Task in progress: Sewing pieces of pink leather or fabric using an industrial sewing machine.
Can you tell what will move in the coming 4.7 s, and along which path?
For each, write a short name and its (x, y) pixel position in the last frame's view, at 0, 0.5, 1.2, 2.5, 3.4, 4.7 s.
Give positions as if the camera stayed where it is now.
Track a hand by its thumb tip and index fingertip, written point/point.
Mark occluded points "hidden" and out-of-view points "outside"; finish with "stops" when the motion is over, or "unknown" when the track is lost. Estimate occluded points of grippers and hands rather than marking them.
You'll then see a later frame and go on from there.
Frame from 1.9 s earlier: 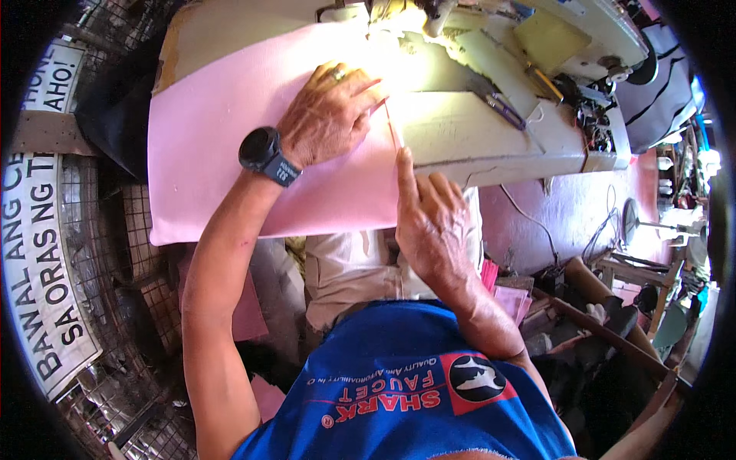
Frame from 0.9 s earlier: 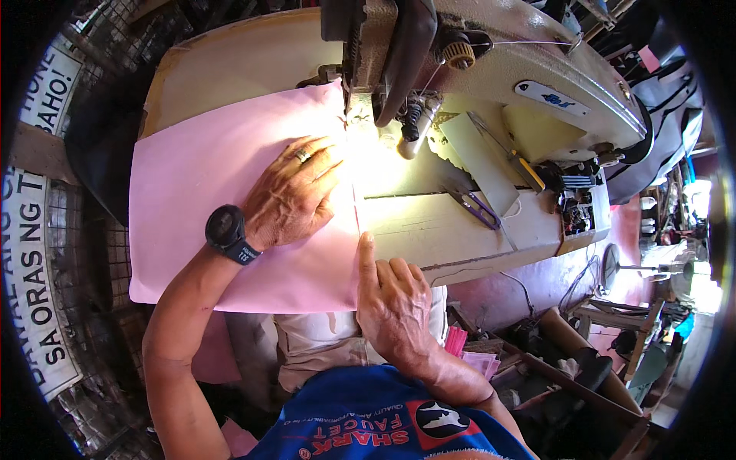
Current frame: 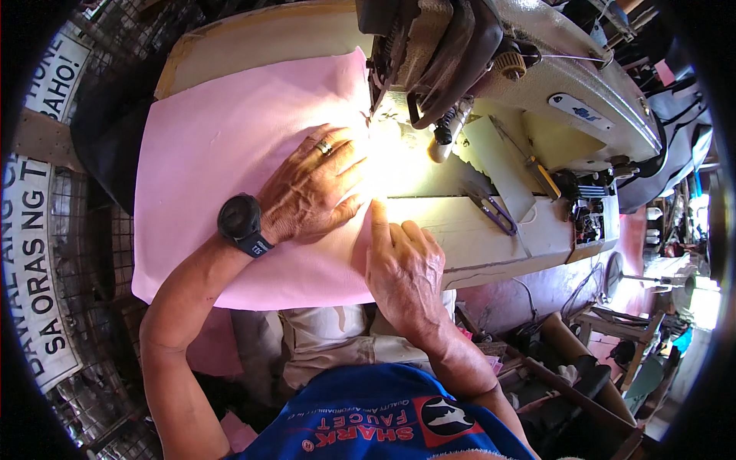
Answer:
pink fabric piece: (247, 167) (253, 151) (254, 154) (247, 162) (255, 120) (234, 143)
left hand: (364, 194)/(366, 171) (362, 188)/(375, 164) (361, 186)/(386, 166) (355, 203)/(379, 189) (356, 188)/(372, 155) (368, 200)/(391, 176)
right hand: (378, 251)/(382, 200) (376, 219)/(380, 187) (378, 234)/(396, 196) (390, 278)/(395, 230) (383, 240)/(378, 195) (397, 214)/(403, 201)

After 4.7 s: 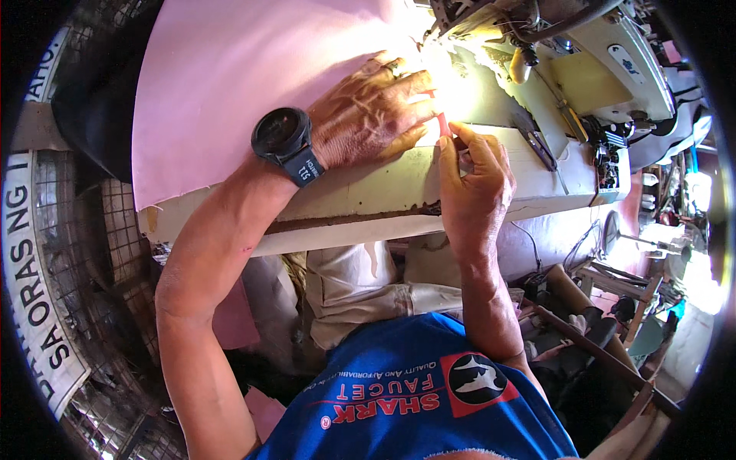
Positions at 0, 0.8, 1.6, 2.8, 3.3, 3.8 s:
pink fabric piece: (259, 69) (278, 66) (302, 45) outside outside (277, 0)
left hand: (416, 128)/(439, 104) (420, 139)/(435, 118) (402, 140)/(421, 122) (389, 109)/(416, 87) (383, 95)/(408, 76) (386, 69)/(407, 55)
right hand: (448, 143)/(453, 130) (469, 168)/(472, 131) (439, 193)/(443, 143) (435, 152)/(439, 121) (427, 139)/(441, 115) (451, 189)/(454, 149)

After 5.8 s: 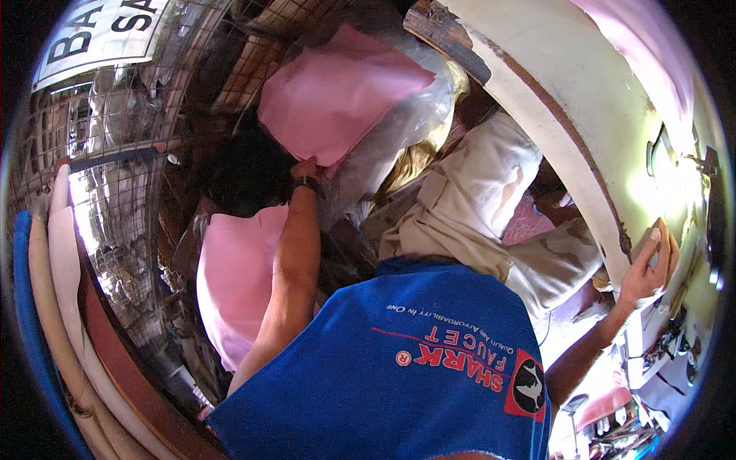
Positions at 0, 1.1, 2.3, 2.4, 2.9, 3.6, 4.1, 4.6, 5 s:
pink fabric piece: (336, 98) (431, 144) (597, 169) (592, 172) (602, 190) (595, 205) (597, 191) (599, 191) (597, 174)
left hand: (325, 154)/(323, 155) (208, 222)/(213, 200) (662, 168)/(666, 165) (659, 171)/(661, 167) (665, 174)/(675, 177) (650, 174)/(664, 171) (667, 175)/(673, 185) (672, 176)/(678, 179) (680, 175)/(684, 175)
right hand: (660, 235)/(665, 221) (329, 243)/(292, 176) (639, 234)/(652, 221) (639, 234)/(653, 223) (654, 220)/(664, 217) (653, 221)/(659, 224) (655, 224)/(663, 222) (653, 230)/(661, 218) (661, 223)/(665, 219)

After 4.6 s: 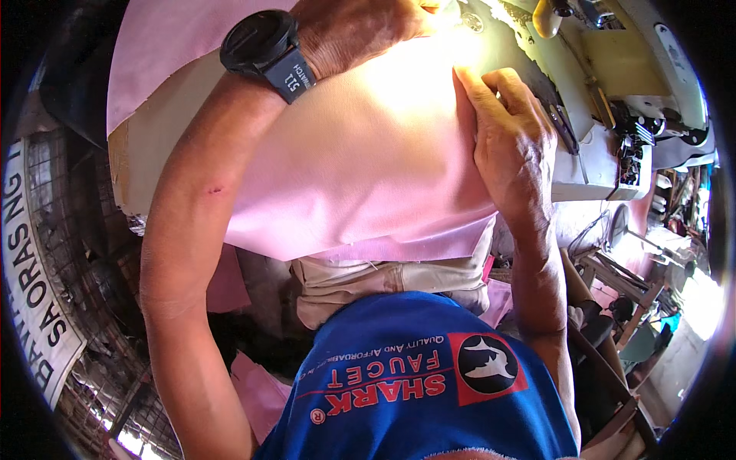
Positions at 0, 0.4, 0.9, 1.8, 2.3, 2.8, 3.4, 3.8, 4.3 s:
pink fabric piece: (357, 161) (337, 150) (347, 151) (348, 153) (343, 173) (328, 187) (283, 178) (278, 180) (277, 175)
left hand: (415, 19)/(431, 8) (419, 8)/outside (424, 8)/(434, 1) (410, 10)/(390, 10) (381, 61)/(387, 26) (407, 85)/(414, 41) (380, 91)/(399, 58) (385, 86)/(400, 54) (382, 74)/(403, 42)
right hand: (468, 96)/(460, 73) (466, 80)/(466, 67) (470, 81)/(465, 54) (475, 93)/(467, 65) (463, 110)/(457, 78) (450, 105)/(450, 85) (413, 118)/(416, 85) (412, 133)/(420, 84) (410, 125)/(417, 72)

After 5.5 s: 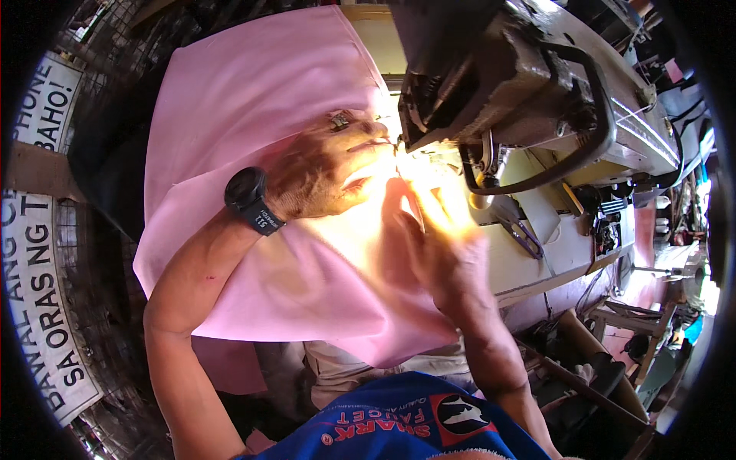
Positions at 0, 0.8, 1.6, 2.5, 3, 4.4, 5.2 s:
pink fabric piece: (265, 86) (246, 98) (235, 86) (236, 436) outside (267, 452) (267, 452)
pink fabric piece: (311, 253) (319, 245) (319, 245) (319, 245) (319, 245) (296, 223) (301, 258)
left hand: (374, 176)/(393, 150) (371, 110)/(381, 92) (294, 99)/(303, 83) (72, 319)/(69, 305) outside (233, 220)/(220, 175) (406, 236)/(420, 224)
right hand: (429, 221)/(431, 191) (577, 279)/(578, 266) (487, 229)/(494, 201) (235, 272)/(211, 259) outside (427, 297)/(440, 267) (429, 302)/(436, 274)

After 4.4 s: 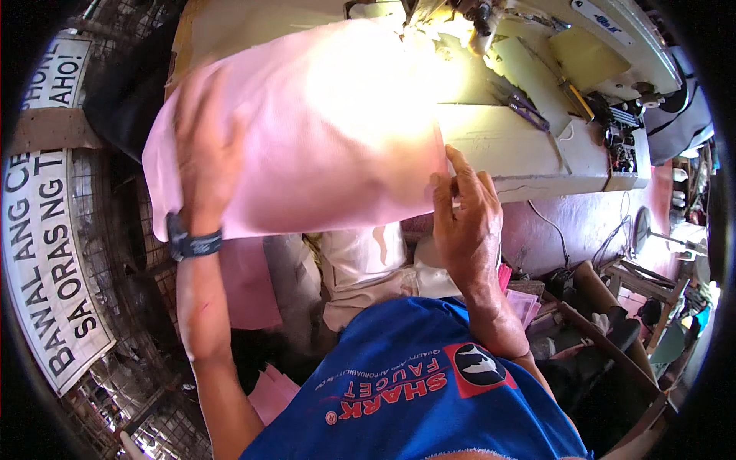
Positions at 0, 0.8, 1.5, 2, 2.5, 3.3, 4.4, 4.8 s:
pink fabric piece: (305, 138) (311, 176) (275, 130) (263, 132) (263, 119) (268, 107) (264, 111) (262, 111)
left hand: (240, 116)/(228, 71) (412, 116)/(424, 104) (383, 117)/(414, 97) (379, 118)/(405, 95) (385, 104)/(398, 84) (394, 95)/(403, 72) (412, 117)/(425, 103) (408, 115)/(423, 101)
right hand: (439, 180)/(450, 151) (442, 189)/(447, 159) (440, 214)/(441, 160) (436, 216)/(435, 158) (428, 185)/(426, 128) (421, 139)/(416, 98) (437, 174)/(443, 143) (439, 183)/(440, 144)

